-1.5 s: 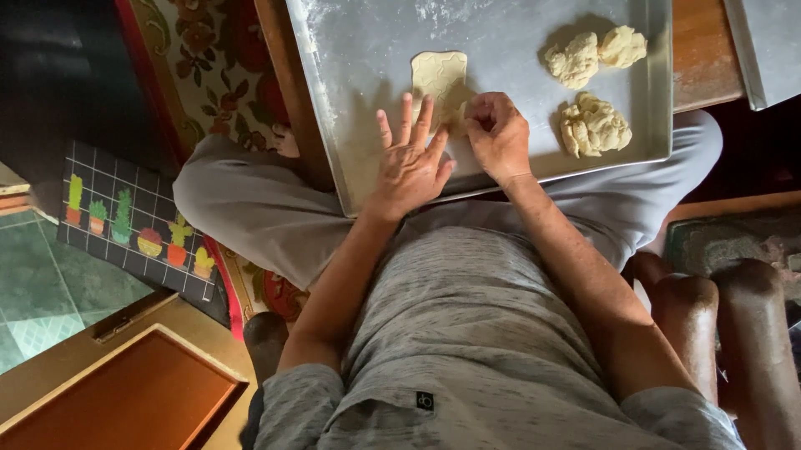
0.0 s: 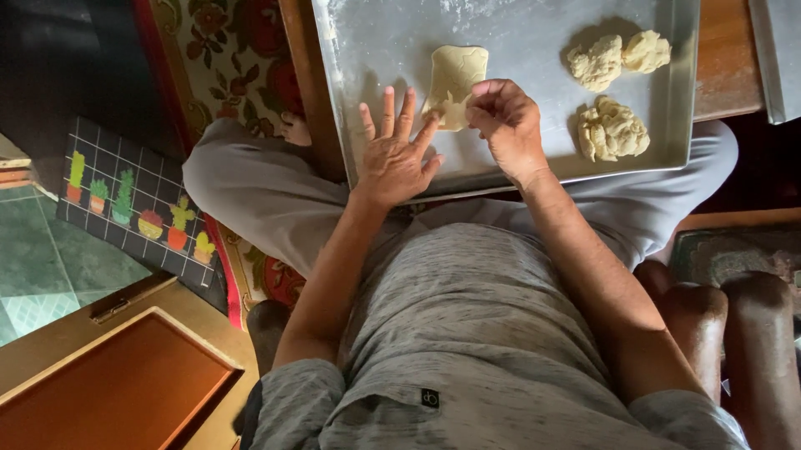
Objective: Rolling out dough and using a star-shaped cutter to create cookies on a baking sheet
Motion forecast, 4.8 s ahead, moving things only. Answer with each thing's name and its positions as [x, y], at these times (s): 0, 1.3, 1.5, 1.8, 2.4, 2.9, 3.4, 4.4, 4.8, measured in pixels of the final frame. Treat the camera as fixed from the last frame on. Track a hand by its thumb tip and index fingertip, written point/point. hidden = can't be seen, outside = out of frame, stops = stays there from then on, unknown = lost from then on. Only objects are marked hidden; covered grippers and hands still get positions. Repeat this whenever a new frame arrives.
larger dough scrap strip: [469, 110] [479, 118] [477, 128] [471, 130] [470, 136] [470, 134] [470, 131] [504, 149] [518, 156]
left hand: [442, 157]/[438, 115] [460, 120]/[460, 103] [464, 117]/[459, 110] [459, 122]/[453, 116] [464, 134]/[461, 121] [464, 132]/[462, 118] [461, 134]/[459, 117] [464, 146]/[471, 128] [492, 156]/[507, 140]
right hand: [469, 111]/[474, 94] [509, 121]/[503, 102] [507, 130]/[499, 111] [503, 130]/[495, 111] [466, 144]/[476, 115] [466, 139]/[477, 115] [468, 137]/[481, 111] [501, 132]/[505, 113] [533, 125]/[509, 128]

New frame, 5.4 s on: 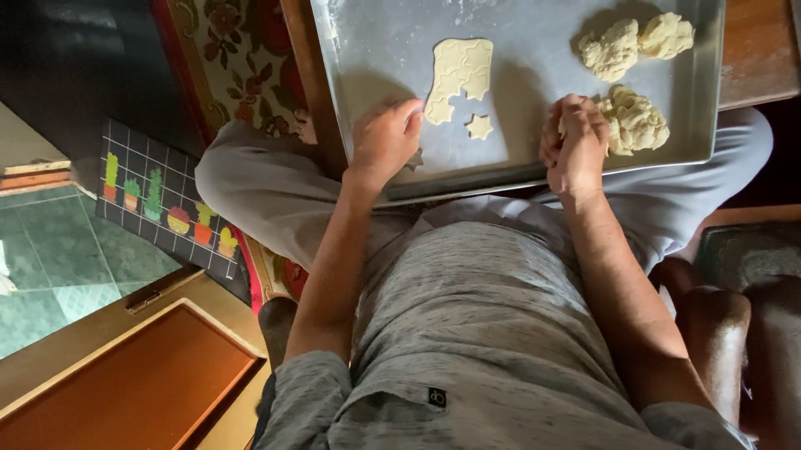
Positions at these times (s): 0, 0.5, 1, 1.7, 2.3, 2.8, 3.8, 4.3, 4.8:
small dough scrap: hidden hidden hidden [429, 103] [431, 97] [433, 93] [433, 68] stops
left hand: [418, 113]/[421, 103] [426, 114]/[422, 109] [430, 118]/[428, 103] [417, 111]/[428, 99] [418, 96]/[425, 102] [432, 97]/[437, 92] [425, 71]/[431, 65] [424, 76]/[440, 65] [428, 72]/[435, 74]
right hand: [575, 96]/[555, 116] [553, 98]/[534, 111] [461, 151]/[460, 139] [471, 153]/[441, 112] [462, 152]/[436, 107] [462, 149]/[440, 108] [472, 129]/[452, 89] stops

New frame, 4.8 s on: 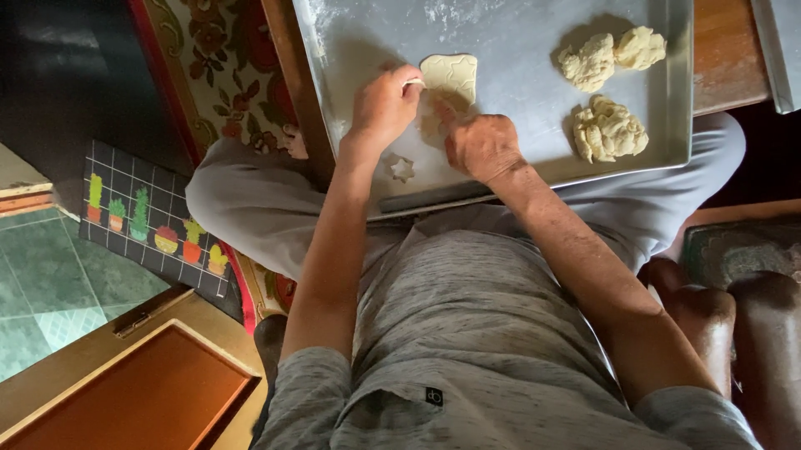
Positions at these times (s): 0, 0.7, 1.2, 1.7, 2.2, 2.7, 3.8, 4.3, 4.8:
left hand: [413, 85]/[420, 86] [419, 83]/[431, 77] [424, 80]/[425, 79] [426, 85]/[431, 85] [431, 87]/[432, 88] [427, 82]/[427, 88] [420, 91]/[422, 98] [415, 93]/[417, 101] [402, 96]/[405, 98]
right hand: [455, 136]/[436, 99] [453, 138]/[433, 98] [455, 137]/[433, 98] [460, 127]/[453, 106] [458, 145]/[453, 119] [458, 143]/[454, 115] [457, 117]/[448, 83] [454, 111]/[451, 95] [448, 114]/[438, 73]

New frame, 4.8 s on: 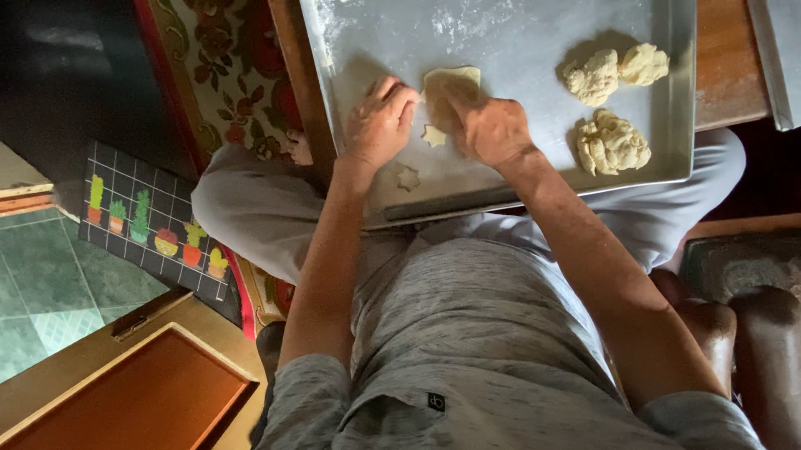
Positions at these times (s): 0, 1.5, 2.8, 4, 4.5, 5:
left hand: [407, 104]/[410, 106] [417, 101]/[422, 93] [413, 79]/[431, 75] [417, 78]/[424, 82] [421, 74]/[431, 73] [422, 72]/[433, 69]
right hand: [452, 122]/[443, 82] [449, 131]/[448, 122] [444, 127]/[431, 87] stops

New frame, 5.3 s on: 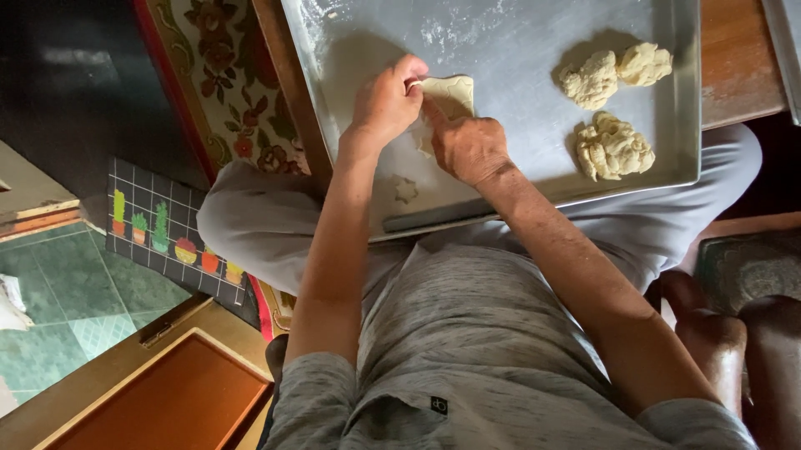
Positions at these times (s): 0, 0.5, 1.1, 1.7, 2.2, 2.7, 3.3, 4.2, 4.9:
larger dough scrap strip: hidden hidden hidden hidden hidden [483, 161] [532, 167] [525, 162] [513, 167]
small dough scrap: [414, 84] [413, 79] [410, 74] [410, 68] [408, 68] hidden hidden hidden hidden
left hand: [414, 86]/[425, 75] [411, 81]/[423, 67] [409, 77]/[419, 61] [410, 69]/[419, 57] [402, 72]/[418, 65] [470, 126]/[479, 118] [429, 135]/[422, 112] [434, 118]/[428, 113] [431, 115]/[432, 114]
right hand: [442, 136]/[423, 96] [440, 136]/[424, 97] [439, 138]/[426, 100] [436, 141]/[426, 100] [439, 136]/[438, 114] [505, 122]/[468, 136] [540, 121]/[523, 134] [522, 138]/[510, 137] [503, 151]/[494, 149]

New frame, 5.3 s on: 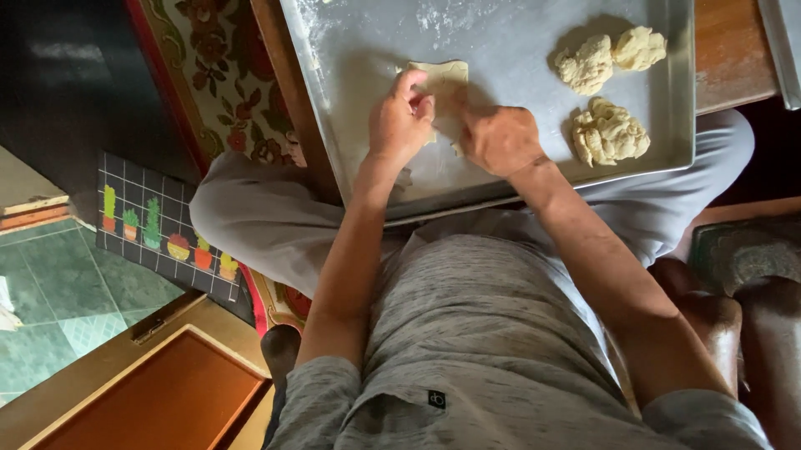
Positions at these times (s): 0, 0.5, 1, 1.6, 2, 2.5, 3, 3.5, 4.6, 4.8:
star-shaped dough cookie: hidden [414, 84] [417, 5] outside outside outside outside outside hidden hidden
left hand: [428, 99]/[426, 79] [400, 85]/[401, 63] [398, 37]/[396, 20] outside outside outside [393, 96]/[396, 80] outside unknown
right hand: [462, 128]/[459, 106] [483, 131]/[476, 101] [510, 143]/[501, 125] [503, 149]/[498, 133] [504, 145]/[498, 132] stops

